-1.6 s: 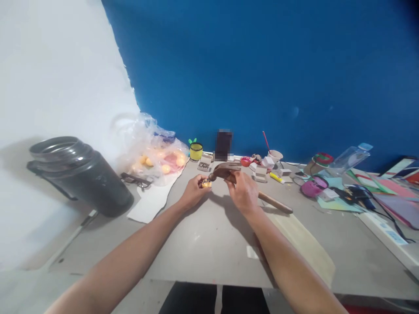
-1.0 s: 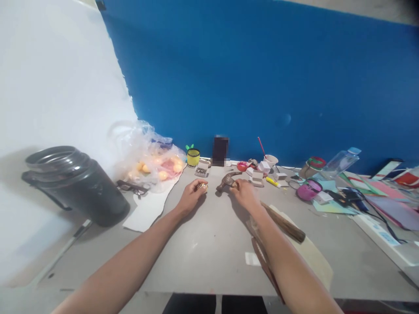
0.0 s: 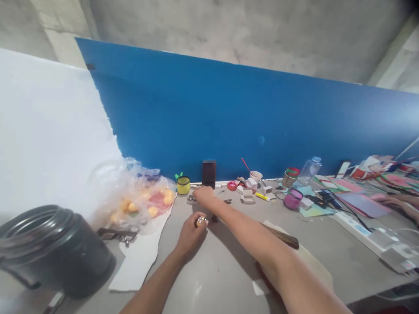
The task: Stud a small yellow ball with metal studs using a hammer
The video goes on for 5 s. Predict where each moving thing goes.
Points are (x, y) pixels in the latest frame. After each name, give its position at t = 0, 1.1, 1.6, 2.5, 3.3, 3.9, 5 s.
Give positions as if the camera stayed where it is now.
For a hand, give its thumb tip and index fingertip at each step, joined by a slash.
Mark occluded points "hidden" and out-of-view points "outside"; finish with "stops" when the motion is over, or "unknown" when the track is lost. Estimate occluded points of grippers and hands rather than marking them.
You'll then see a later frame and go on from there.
left hand: (206, 220)/(206, 219) (206, 221)/(206, 220) (208, 218)/(206, 212) (214, 225)/(211, 216) stops
right hand: (199, 197)/(197, 197) (196, 197)/(194, 197) (216, 209)/(217, 208) (212, 219)/(214, 221) (212, 221)/(214, 222) (211, 224)/(213, 222) (208, 224)/(213, 222)

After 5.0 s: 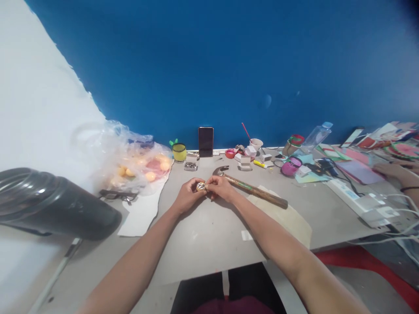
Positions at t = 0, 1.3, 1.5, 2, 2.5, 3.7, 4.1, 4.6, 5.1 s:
claw hammer with wooden handle: (249, 188) (241, 178) (240, 180) (240, 179) (246, 180) (252, 191) stops
left hand: (207, 191)/(205, 185) (202, 186)/(200, 179) (203, 188)/(201, 185) (202, 187)/(200, 181) (204, 187)/(200, 176) (205, 184)/(202, 180) (206, 185)/(203, 181) (207, 186)/(203, 182) (201, 180)/(203, 179)
right hand: (202, 189)/(207, 187) (216, 171)/(216, 168) (213, 174)/(211, 172) (214, 172)/(213, 170) (220, 171)/(219, 167) (204, 188)/(202, 182) stops

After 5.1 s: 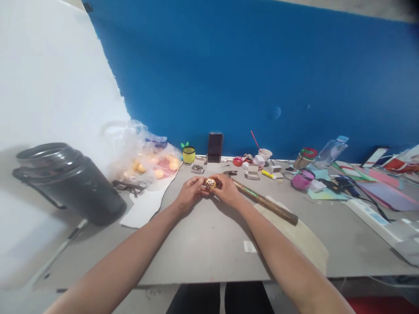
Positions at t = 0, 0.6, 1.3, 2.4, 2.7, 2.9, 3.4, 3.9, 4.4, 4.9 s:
small yellow ball with metal studs: (210, 183) (207, 187) (210, 180) (208, 181) (208, 181) (209, 180) (208, 180) (208, 184) (201, 183) (201, 180)
left hand: (206, 179)/(208, 180) (210, 187)/(209, 186) (211, 184)/(211, 178) (210, 184)/(209, 179) (210, 184)/(209, 179) (210, 184)/(209, 177) (210, 183)/(210, 176) (208, 180)/(209, 179) (201, 175)/(204, 176) (204, 181)/(206, 176)
right hand: (210, 189)/(208, 181) (208, 192)/(202, 185) (210, 185)/(209, 176) (208, 186)/(206, 178) (208, 186)/(205, 177) (208, 186)/(206, 177) (209, 185)/(206, 177) (208, 187)/(201, 179) (223, 181)/(224, 176) (228, 179)/(231, 177)

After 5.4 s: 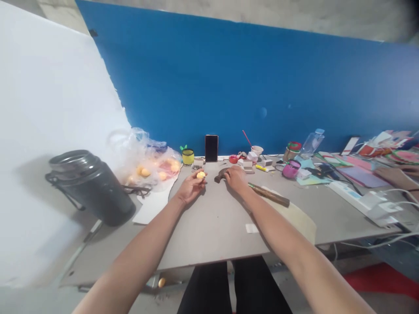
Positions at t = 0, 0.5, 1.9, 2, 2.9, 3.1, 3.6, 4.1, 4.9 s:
small yellow ball with metal studs: (200, 175) (202, 179) (193, 174) (193, 173) (197, 175) (201, 179) (207, 184) (207, 187) (208, 188)
right hand: (225, 174)/(226, 175) (224, 173)/(224, 174) (194, 164)/(195, 164) (198, 165)/(198, 167) (204, 170)/(208, 171) (214, 178)/(216, 178) (211, 185)/(213, 186) (210, 187)/(213, 188) (209, 190)/(212, 191)

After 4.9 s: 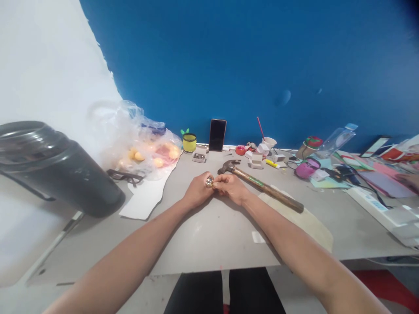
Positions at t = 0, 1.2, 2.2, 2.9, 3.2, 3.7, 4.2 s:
small yellow ball with metal studs: (209, 181) (207, 178) (200, 172) (202, 172) (201, 172) (199, 174) (196, 172)
claw hammer with wooden handle: (261, 186) (260, 185) (252, 171) (251, 172) (253, 170) (261, 184) (261, 186)
left hand: (217, 186)/(212, 186) (212, 173)/(211, 178) (208, 176)/(205, 174) (211, 177)/(206, 175) (211, 177)/(206, 172) (202, 170)/(202, 171) (202, 166)/(201, 168)
right hand: (211, 185)/(214, 185) (236, 169)/(240, 166) (228, 165)/(230, 160) (225, 167)/(226, 162) (229, 165)/(229, 159) (237, 170)/(237, 169) (234, 167)/(234, 166)

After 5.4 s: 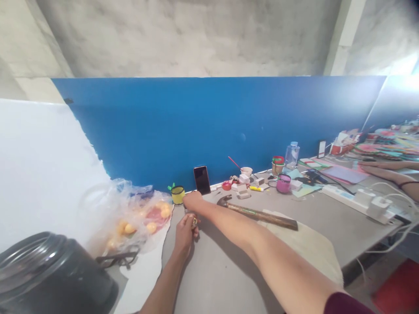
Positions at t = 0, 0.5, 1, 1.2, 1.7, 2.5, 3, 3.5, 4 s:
left hand: (195, 215)/(197, 220) (196, 215)/(198, 220) (195, 212)/(198, 218) (202, 215)/(202, 221) (205, 218)/(203, 220) (199, 216)/(202, 216) (195, 212)/(201, 220) stops

